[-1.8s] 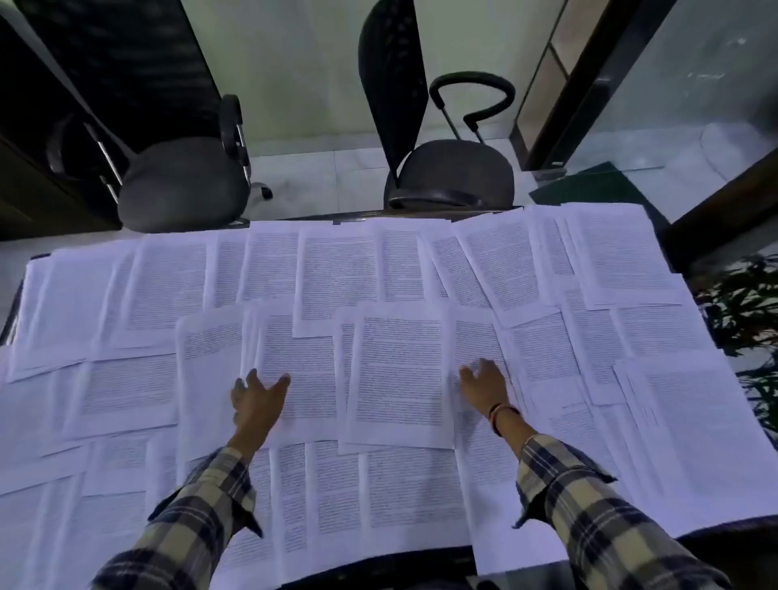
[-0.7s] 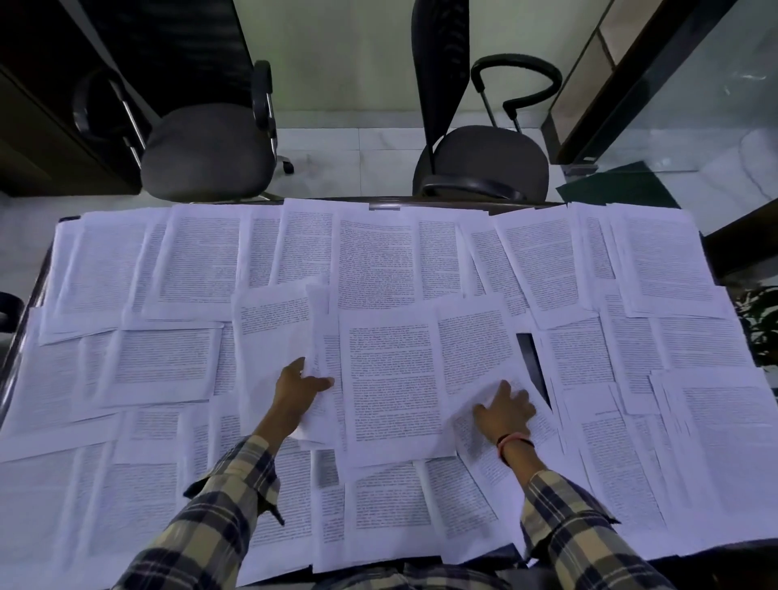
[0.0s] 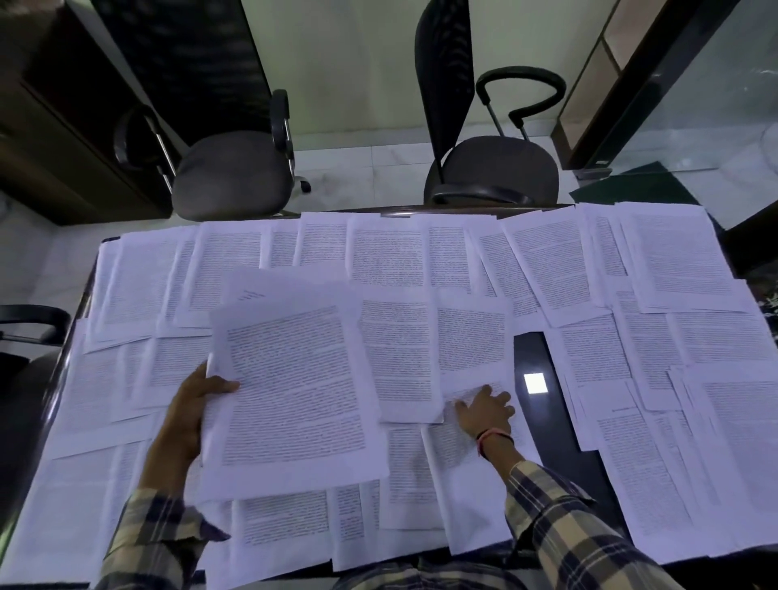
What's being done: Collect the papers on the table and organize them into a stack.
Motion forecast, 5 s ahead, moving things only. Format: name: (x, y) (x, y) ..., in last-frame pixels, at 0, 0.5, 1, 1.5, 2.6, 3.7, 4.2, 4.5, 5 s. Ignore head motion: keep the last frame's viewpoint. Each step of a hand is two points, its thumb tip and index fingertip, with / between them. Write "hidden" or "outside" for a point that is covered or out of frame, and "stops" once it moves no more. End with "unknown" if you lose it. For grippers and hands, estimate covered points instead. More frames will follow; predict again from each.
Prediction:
stack of printed white papers: (295, 392) (392, 401) (439, 397) (432, 397) (431, 410) (423, 383) (429, 267) (419, 285) (421, 323)
left hand: (238, 388)/(246, 357) (352, 400)/(352, 392) (361, 383)/(335, 367) (370, 409)/(365, 414) (401, 406)/(378, 386) (394, 378)/(377, 345) (383, 308)/(378, 297) (382, 316)/(374, 302) (392, 311)/(384, 298)
right hand: (455, 399)/(488, 390) (416, 391)/(415, 380) (489, 405)/(527, 409) (473, 399)/(496, 398) (460, 402)/(462, 394) (460, 381)/(458, 363) (463, 308)/(473, 277) (450, 323)/(456, 300) (453, 314)/(464, 292)

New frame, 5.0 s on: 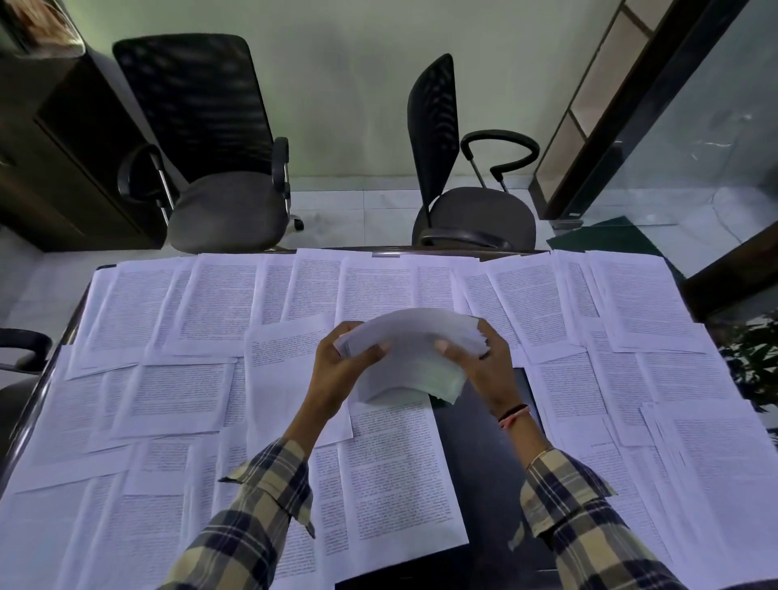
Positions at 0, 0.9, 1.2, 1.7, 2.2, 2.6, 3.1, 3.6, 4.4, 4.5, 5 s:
stack of printed white papers: (411, 353) (411, 353) (410, 362) (429, 358) (413, 353) (410, 373) (414, 372) (395, 362) (476, 415) (481, 416) (509, 421)
left hand: (384, 341)/(376, 329) (387, 340)/(372, 325) (370, 345)/(377, 343) (346, 368)/(342, 353) (359, 374)/(356, 371) (354, 364)/(354, 377) (371, 368)/(362, 361) (362, 359)/(361, 356) (386, 488)/(356, 472) (396, 491)/(370, 467) (415, 485)/(366, 453)
right hand: (441, 345)/(450, 326) (457, 319)/(451, 323) (434, 342)/(443, 315) (482, 325)/(483, 329) (458, 373)/(470, 383) (467, 363)/(457, 359) (461, 365)/(453, 365) (444, 346)/(483, 315) (506, 429)/(508, 420) (512, 431)/(515, 420) (540, 437)/(541, 432)

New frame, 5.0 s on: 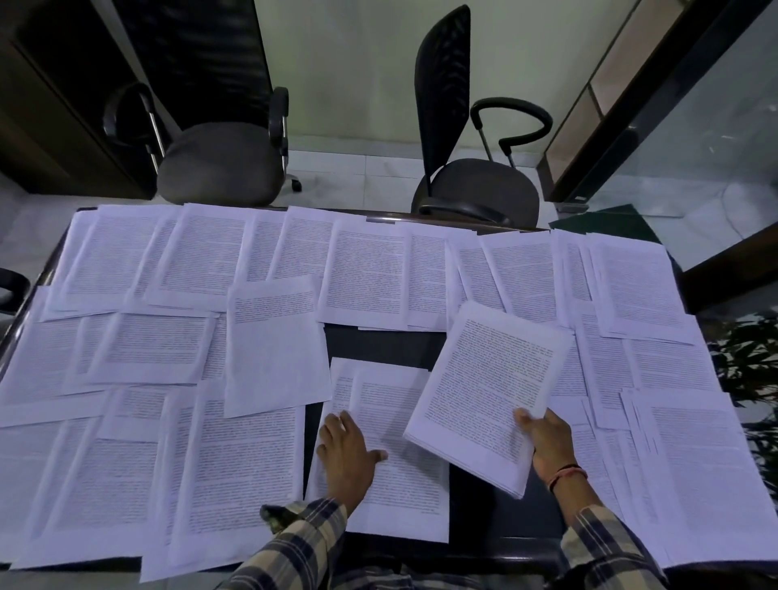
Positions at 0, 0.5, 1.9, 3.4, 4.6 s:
stack of printed white papers: (489, 395) (488, 394) (403, 429) (277, 344) (235, 458)
left hand: (389, 449)/(343, 416) (358, 441)/(338, 415) (345, 419)/(329, 419) (242, 337)/(227, 333) (209, 455)/(175, 455)
right hand: (517, 413)/(519, 408) (520, 410)/(520, 404) (434, 429)/(435, 421) (305, 349)/(328, 334) (251, 471)/(284, 457)

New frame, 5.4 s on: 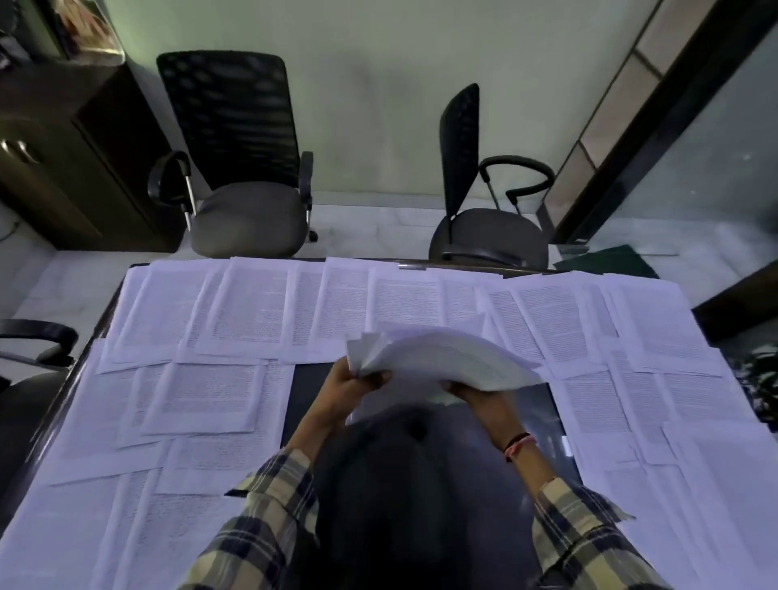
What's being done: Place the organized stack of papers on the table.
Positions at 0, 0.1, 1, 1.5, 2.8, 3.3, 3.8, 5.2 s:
stack of printed white papers: (432, 362) (439, 357) (449, 364) (442, 363) (419, 337) (405, 324) (386, 321) (396, 348)
left hand: (385, 381)/(385, 366) (397, 373)/(402, 359) (415, 333)/(413, 347) (426, 344)/(413, 340) (385, 335)/(385, 337) (364, 314)/(334, 307) (322, 317)/(288, 312) (365, 373)/(369, 348)
right hand: (445, 384)/(453, 367) (456, 377)/(462, 364) (498, 328)/(496, 346) (470, 347)/(473, 347) (452, 341)/(450, 342) (427, 330)/(448, 325) (405, 327)/(430, 322) (419, 342)/(413, 333)

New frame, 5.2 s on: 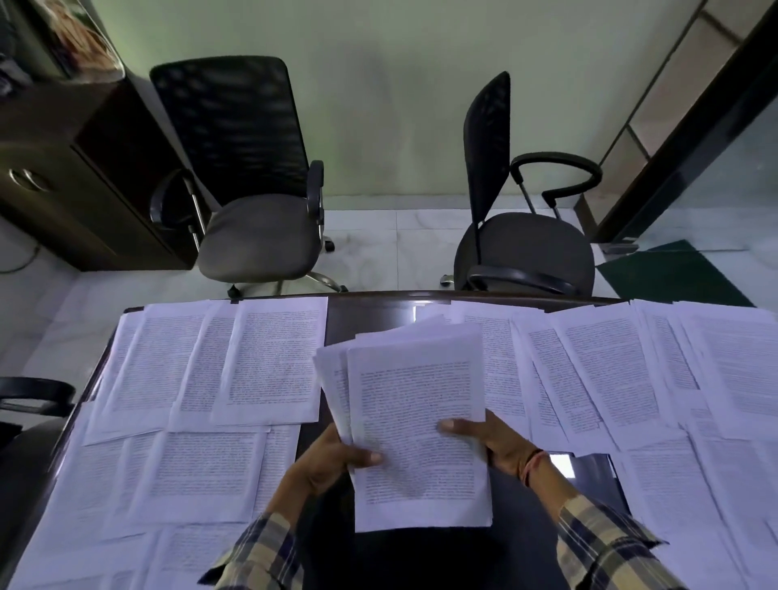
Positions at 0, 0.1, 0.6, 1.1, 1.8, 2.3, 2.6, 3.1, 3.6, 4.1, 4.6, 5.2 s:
stack of printed white papers: (417, 428) (424, 431) (451, 424) (476, 461) (462, 451) (465, 486) (479, 505) (605, 562) outside outside outside outside
left hand: (379, 464)/(384, 426) (385, 464)/(388, 425) (411, 441)/(403, 430) (442, 451)/(427, 432) (419, 463)/(421, 458) (415, 498)/(403, 508) (431, 517)/(414, 527) (572, 556)/(572, 539) outside outside outside outside
right hand: (446, 424)/(438, 404) (454, 431)/(447, 406) (483, 436)/(492, 441) (536, 437)/(526, 416) (499, 454)/(499, 435) (519, 496)/(515, 494) (533, 525)/(530, 534) (660, 543)/(651, 524) outside outside unknown

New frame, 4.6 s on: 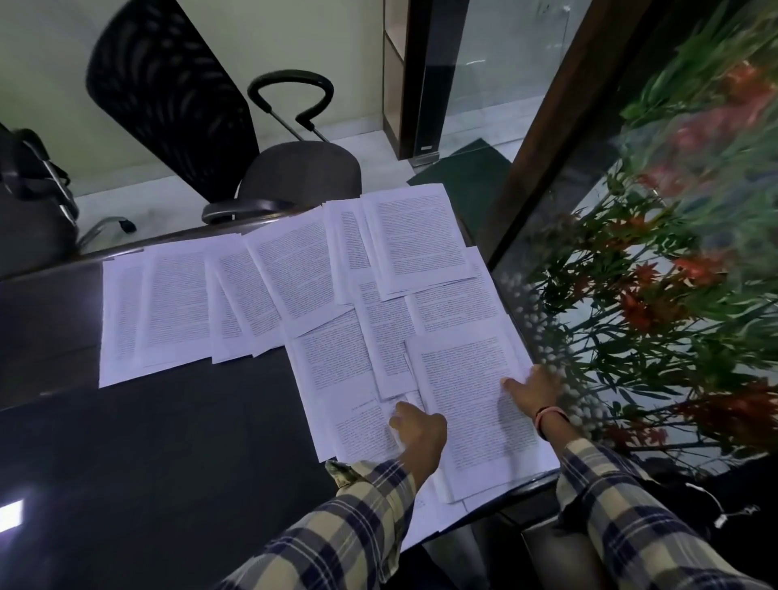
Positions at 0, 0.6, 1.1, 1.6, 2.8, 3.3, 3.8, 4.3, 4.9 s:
stack of printed white papers: (477, 411) (444, 416) (370, 445) (300, 472) (24, 429) (2, 428) outside outside outside
left hand: (433, 419)/(411, 412) (425, 435)/(418, 422) (347, 450)/(348, 439) (262, 468)/(277, 445) outside outside outside outside outside

